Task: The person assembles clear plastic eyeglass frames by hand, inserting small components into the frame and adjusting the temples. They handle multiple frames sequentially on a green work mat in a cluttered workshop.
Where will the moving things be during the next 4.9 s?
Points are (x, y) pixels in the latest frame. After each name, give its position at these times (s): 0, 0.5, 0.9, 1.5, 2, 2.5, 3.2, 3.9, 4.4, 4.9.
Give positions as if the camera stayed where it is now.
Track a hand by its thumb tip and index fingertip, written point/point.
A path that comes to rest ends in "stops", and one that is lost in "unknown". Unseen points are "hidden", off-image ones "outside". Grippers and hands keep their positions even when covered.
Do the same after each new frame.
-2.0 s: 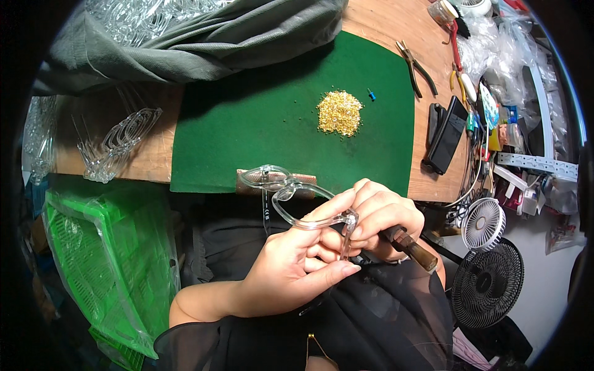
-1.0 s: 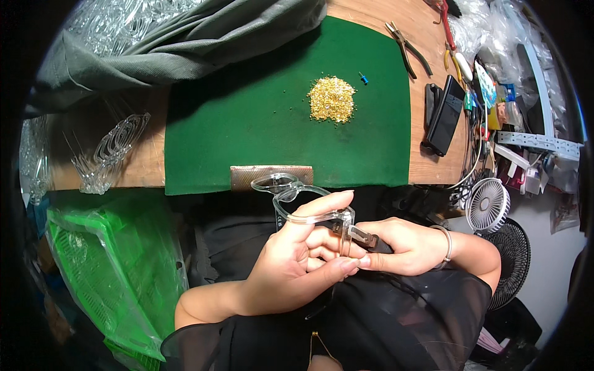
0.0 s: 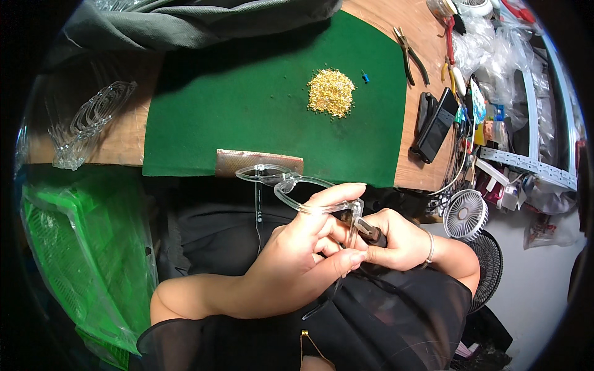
clear plastic eyeglass frame: (293, 180) (309, 163) (329, 160) (328, 160) (328, 161) (322, 159) (317, 158) (308, 158) (281, 140) (274, 159)
dark pliers with padded flat jaws: (369, 231) (365, 236) (358, 247) (356, 248) (348, 255) (350, 245) (351, 239) (343, 238) (357, 179) (339, 170)
left hand: (353, 259)/(351, 185) (335, 257)/(362, 212) (348, 270)/(369, 228) (353, 270)/(363, 230) (349, 268)/(364, 230) (346, 266)/(362, 226) (343, 266)/(352, 216) (340, 252)/(351, 216) (335, 254)/(320, 172) (314, 234)/(304, 159)
right hand: (350, 256)/(350, 254) (355, 224)/(355, 205) (351, 231)/(356, 215) (345, 232)/(350, 218) (341, 231)/(344, 215) (342, 233)/(347, 218) (343, 230)/(342, 208) (339, 230)/(350, 219) (347, 194)/(348, 173) (331, 182)/(330, 159)

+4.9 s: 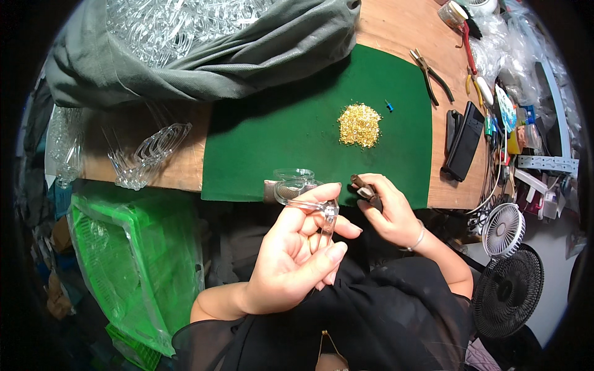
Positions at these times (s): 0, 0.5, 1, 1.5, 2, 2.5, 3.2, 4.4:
clear plastic eyeglass frame: (303, 187) (287, 176) (270, 182) (286, 182) (314, 192) (318, 194) (316, 195) (324, 193)
dark pliers with padded flat jaws: (369, 195) (347, 175) (369, 152) (385, 154) (413, 244) (414, 248) (413, 259) (379, 242)
left hand: (333, 245)/(327, 186) (329, 243)/(319, 190) (336, 254)/(306, 182) (349, 251)/(327, 180) (361, 265)/(351, 195) (361, 268)/(355, 201) (359, 273)/(356, 205) (355, 273)/(361, 220)
right hand: (363, 206)/(360, 185) (358, 186)/(359, 151) (371, 160)/(377, 152) (371, 165)/(374, 161) (364, 242)/(372, 234) (363, 245)/(373, 236) (361, 250)/(371, 239) (373, 240)/(371, 223)

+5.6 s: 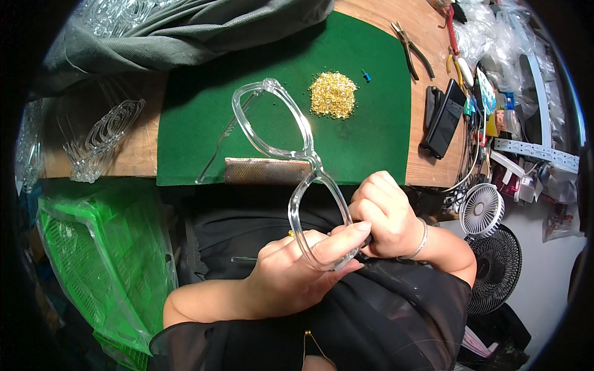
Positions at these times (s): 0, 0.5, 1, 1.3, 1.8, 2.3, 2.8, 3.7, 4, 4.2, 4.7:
clear plastic eyeglass frame: (315, 164) (311, 162) (294, 153) (267, 140) (202, 134) (271, 123) (295, 129) (323, 138) (330, 139) stops
dark pliers with padded flat jaws: (363, 242) (361, 240) (357, 214) (335, 177) (340, 158) (344, 127) (384, 170) (388, 244) stops
left hand: (354, 265)/(361, 224) (351, 261)/(355, 224) (338, 255)/(332, 201) (309, 230)/(302, 150) (293, 242)/(287, 187) (292, 217)/(242, 148) (322, 225)/(247, 136) (322, 232)/(268, 150) (324, 233)/(276, 152) stops
right hand: (348, 229)/(354, 216) (348, 230)/(352, 216) (351, 207)/(350, 190) (342, 183)/(336, 159) (350, 166)/(345, 135) (341, 135)/(347, 126) (350, 182)/(350, 174) (336, 239)/(337, 227) (337, 240)/(340, 230) (339, 245)/(339, 231) (340, 249)/(336, 231)

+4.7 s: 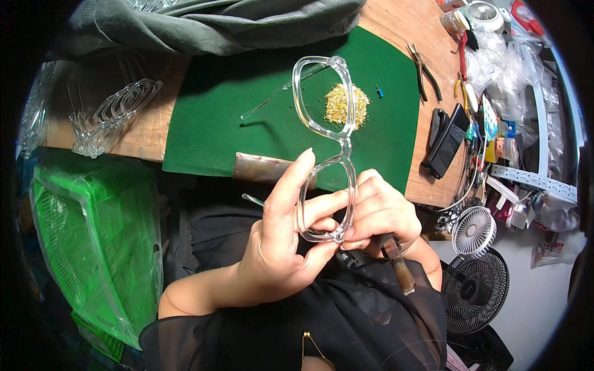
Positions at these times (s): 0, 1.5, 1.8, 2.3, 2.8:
clear plastic eyeglass frame: (345, 146) (388, 191) (403, 208) (402, 221) (377, 200)
dark pliers with padded flat jaws: (393, 250) (361, 247) (363, 252) (366, 260) (352, 246)
left hand: (328, 238)/(298, 150) (329, 253)/(358, 215) (338, 251)/(366, 227) (339, 262)/(360, 240) (342, 259)/(339, 213)
right hand: (346, 250)/(344, 233) (359, 228)/(354, 213) (353, 229)/(355, 212) (348, 225)/(353, 216) (351, 226)/(344, 211)

